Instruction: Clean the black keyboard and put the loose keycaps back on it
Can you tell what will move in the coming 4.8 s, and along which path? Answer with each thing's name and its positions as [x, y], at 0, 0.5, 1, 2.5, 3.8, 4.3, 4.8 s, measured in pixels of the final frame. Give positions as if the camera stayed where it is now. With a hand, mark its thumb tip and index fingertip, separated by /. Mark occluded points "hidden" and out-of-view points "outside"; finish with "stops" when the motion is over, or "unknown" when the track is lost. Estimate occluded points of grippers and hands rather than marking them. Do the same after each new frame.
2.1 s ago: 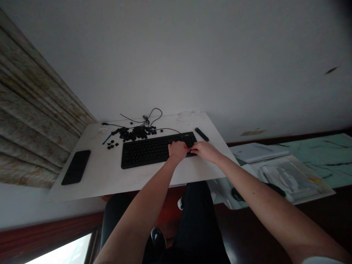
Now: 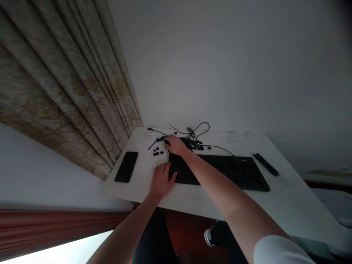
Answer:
black keycap: hidden [162, 141] [164, 138] [223, 182] [272, 175] [264, 172] [266, 169]
left hand: [175, 173]/[172, 165] [174, 173]/[171, 164] [174, 173]/[171, 165] [177, 174]/[173, 166] [263, 200]/[263, 189] stops
right hand: [166, 145]/[164, 140] [161, 144]/[161, 141] [161, 139]/[161, 137] [228, 185]/[226, 181] [271, 176]/[270, 170] [265, 174]/[258, 170] [263, 172]/[261, 169]

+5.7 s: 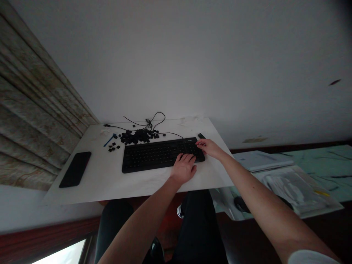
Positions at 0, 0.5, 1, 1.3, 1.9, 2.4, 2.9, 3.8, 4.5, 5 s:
left hand: [196, 167]/[197, 159] [196, 167]/[196, 159] [196, 166]/[196, 159] [196, 166]/[196, 159] [196, 167]/[196, 159] [196, 166]/[196, 159] [196, 166]/[196, 159] [196, 167]/[197, 160] [196, 159]/[197, 154] [199, 159]/[200, 151]

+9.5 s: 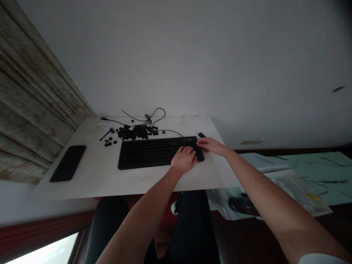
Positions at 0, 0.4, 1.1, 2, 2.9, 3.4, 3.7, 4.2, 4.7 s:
right hand: [196, 145]/[196, 146] [195, 150]/[195, 149] [200, 148]/[199, 144] [199, 152]/[196, 147] [198, 151]/[195, 148] [199, 150]/[196, 150] [198, 151]/[196, 151] [195, 149]/[196, 143] [195, 150]/[199, 146]

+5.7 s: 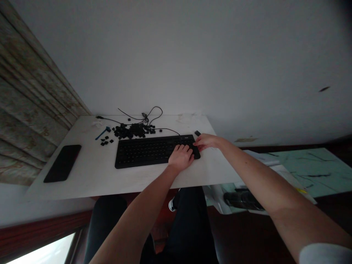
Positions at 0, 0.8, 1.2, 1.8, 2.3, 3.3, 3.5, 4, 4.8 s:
left hand: [194, 156]/[191, 154] [193, 155]/[192, 155] [137, 152]/[136, 145] [113, 161]/[114, 155] [107, 161]/[112, 156] [111, 141]/[111, 133] [114, 140]/[117, 133] [116, 140]/[119, 135] [113, 142]/[120, 136]
right hand: [191, 147]/[195, 145] [190, 145]/[195, 146] [192, 145]/[195, 146] [191, 150]/[194, 152] [171, 137]/[172, 137] [139, 134]/[140, 129] [144, 137]/[143, 133] [136, 131]/[134, 125] [139, 133]/[137, 132]

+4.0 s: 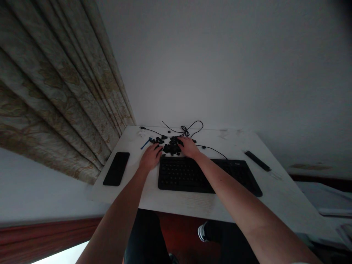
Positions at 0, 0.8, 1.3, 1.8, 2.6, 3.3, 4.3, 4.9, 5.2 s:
black keycap: hidden hidden hidden [193, 145] [215, 183] [217, 191] [205, 186] stops
left hand: [161, 152]/[163, 147] [159, 154]/[164, 149] [159, 154]/[163, 148] [159, 152]/[161, 146] [200, 187]/[205, 179] [206, 190]/[207, 187] [192, 187]/[201, 185] stops
right hand: [179, 145]/[177, 139] [183, 147]/[181, 147] [166, 152]/[164, 152] [192, 147]/[189, 145] [213, 182]/[210, 180] [219, 191]/[216, 188] [206, 188]/[206, 189] stops

